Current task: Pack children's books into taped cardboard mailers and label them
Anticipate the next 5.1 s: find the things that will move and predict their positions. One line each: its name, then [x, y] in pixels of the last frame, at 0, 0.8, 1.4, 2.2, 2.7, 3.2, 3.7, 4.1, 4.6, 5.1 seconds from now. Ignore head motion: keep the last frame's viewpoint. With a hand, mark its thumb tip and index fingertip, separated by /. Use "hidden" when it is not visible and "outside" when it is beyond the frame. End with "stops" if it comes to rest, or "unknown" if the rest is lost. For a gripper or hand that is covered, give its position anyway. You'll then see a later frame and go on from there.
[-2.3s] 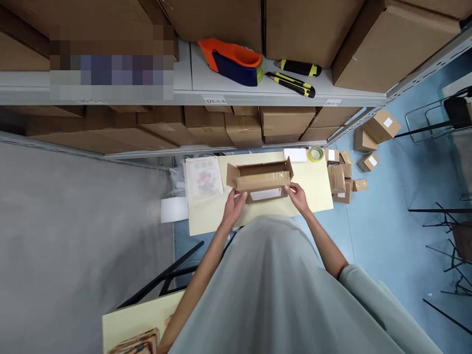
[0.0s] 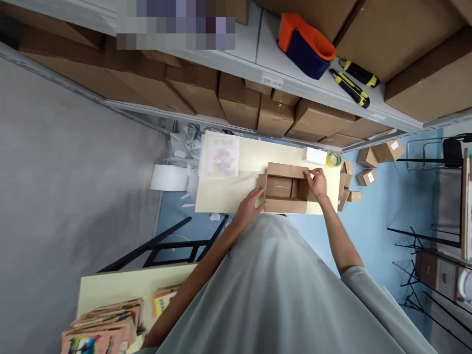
children's book in translucent sleeve: [222, 155] [220, 157] [245, 169] [307, 187] [298, 181] [295, 186] [291, 188] stops
left hand: [265, 203]/[265, 187] [212, 170]/[209, 164] [221, 167]/[226, 170] [289, 188]/[285, 184] [293, 187]/[288, 192] [278, 190]/[277, 191] [257, 189]/[255, 187] [257, 189]/[255, 188] [258, 189]/[255, 187] [263, 188]/[261, 186]
right hand: [307, 169]/[306, 172] [229, 161]/[234, 161] [256, 175]/[252, 171] [316, 191]/[308, 189] [310, 180]/[301, 177] [302, 183]/[295, 182] [297, 186]/[290, 182] stops

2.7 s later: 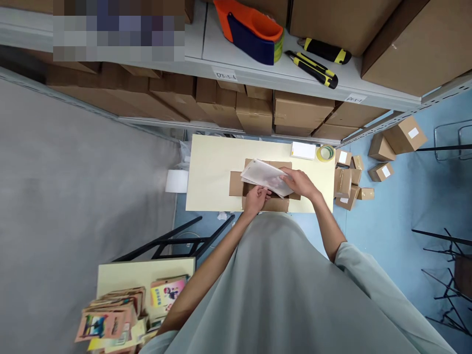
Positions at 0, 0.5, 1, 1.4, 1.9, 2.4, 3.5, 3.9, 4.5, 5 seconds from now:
children's book in translucent sleeve: [267, 178] [266, 183] [260, 186] [259, 187] [260, 186] [261, 185] [269, 189] stops
left hand: [269, 185]/[268, 190] [255, 188]/[256, 190] [235, 187]/[234, 186] [235, 188]/[234, 187] [235, 188]/[234, 186] [238, 186]/[237, 185] [255, 193]/[255, 187] [242, 204]/[253, 195] [245, 192]/[248, 182] [251, 185]/[241, 158]
right hand: [282, 177]/[275, 173] [277, 180]/[271, 179] [274, 183]/[269, 179] [274, 184]/[270, 181] [275, 185]/[271, 181] [278, 184]/[275, 180] [295, 187]/[292, 187] [299, 195]/[295, 191] [292, 206]/[285, 193] [288, 194]/[297, 170]

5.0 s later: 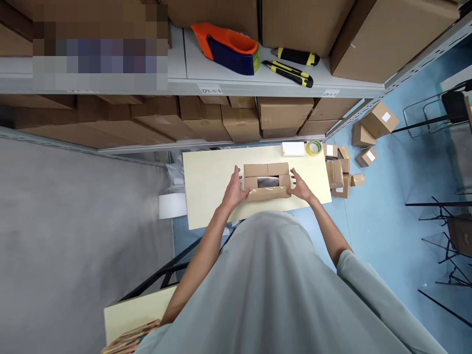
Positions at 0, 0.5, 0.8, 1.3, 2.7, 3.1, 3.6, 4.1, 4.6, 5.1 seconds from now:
small cardboard mailer box: [267, 182] [267, 188] [266, 188] [261, 179] [262, 177] [264, 177] [261, 177] stops
orange and blue tape dispenser: [228, 49] [228, 49] [228, 49] [228, 49] [224, 48] [248, 163] [261, 175] [263, 176] stops
left hand: [252, 188]/[237, 164] [250, 190]/[248, 183] [248, 187]/[248, 185] [241, 177]/[241, 175] [239, 175]/[239, 175] [240, 174]/[241, 173] [238, 172]/[241, 172] [247, 173]/[250, 180] [251, 177]/[252, 177] [248, 181]/[250, 179]
right hand: [288, 190]/[291, 166] [289, 190]/[285, 180] [287, 186]/[284, 182] [281, 175]/[278, 174] [226, 68]/[238, 60] [253, 173]/[260, 170] [266, 186]/[270, 182] [268, 187]/[273, 185] [274, 184]/[276, 183] [273, 187]/[274, 184]

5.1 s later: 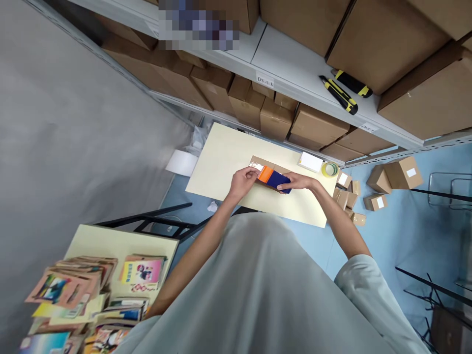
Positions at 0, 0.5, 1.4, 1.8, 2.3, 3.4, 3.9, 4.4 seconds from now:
orange and blue tape dispenser: [274, 179] [270, 173] [265, 168] [267, 172] [266, 174] [315, 188] [321, 193] [322, 196]
left hand: [257, 174]/[260, 173] [244, 162]/[246, 162] [241, 163]/[242, 164] [249, 168]/[248, 168] [250, 174]/[248, 162] [263, 185]/[259, 164] [266, 186]/[262, 165] [269, 187]/[265, 166]
right hand: [278, 190]/[279, 188] [270, 185]/[275, 185] [262, 177]/[274, 181] [264, 181]/[275, 179] [261, 184]/[272, 182] [309, 197]/[317, 200] [317, 201]/[324, 204] [322, 206]/[326, 207]

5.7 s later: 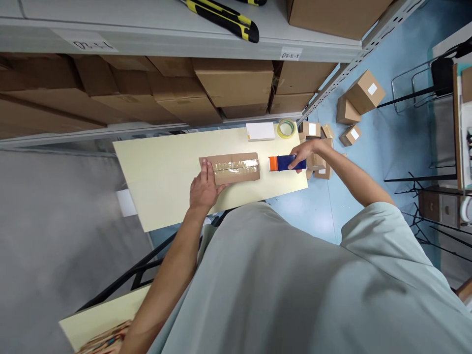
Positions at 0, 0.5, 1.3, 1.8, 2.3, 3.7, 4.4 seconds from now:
small cardboard mailer box: [230, 169] [231, 168] [232, 168] [232, 168] [230, 170] [231, 167] [204, 181]
orange and blue tape dispenser: [287, 163] [274, 159] outside outside outside stops
left hand: [230, 183]/[208, 161] [230, 184]/[208, 162] [226, 184]/[209, 162] [226, 185]/[209, 162] [226, 182]/[209, 163] [204, 167]/[213, 169] [184, 183]/[185, 181]
right hand: [288, 173]/[295, 172] [274, 174]/[276, 169] [129, 10]/outside outside [146, 95]/[145, 56] [256, 160]/[259, 151] [220, 176]/[238, 167]

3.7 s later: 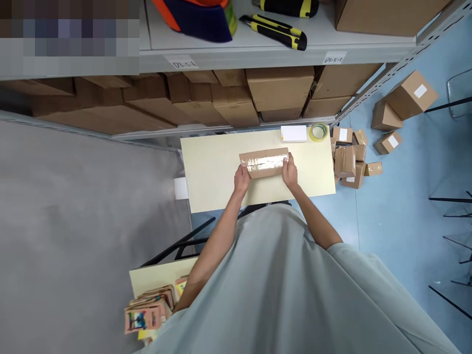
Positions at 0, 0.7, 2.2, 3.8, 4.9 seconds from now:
small cardboard mailer box: [264, 163] [241, 174] [247, 176] stops
left hand: [243, 162]/[249, 164] [226, 174]/[226, 173] [225, 173]/[226, 170] [229, 183]/[229, 180] [226, 184]/[235, 185]
right hand: [287, 158]/[290, 151] [255, 171]/[270, 164] [266, 167]/[270, 166] [273, 177]/[275, 176] [275, 187]/[278, 172]

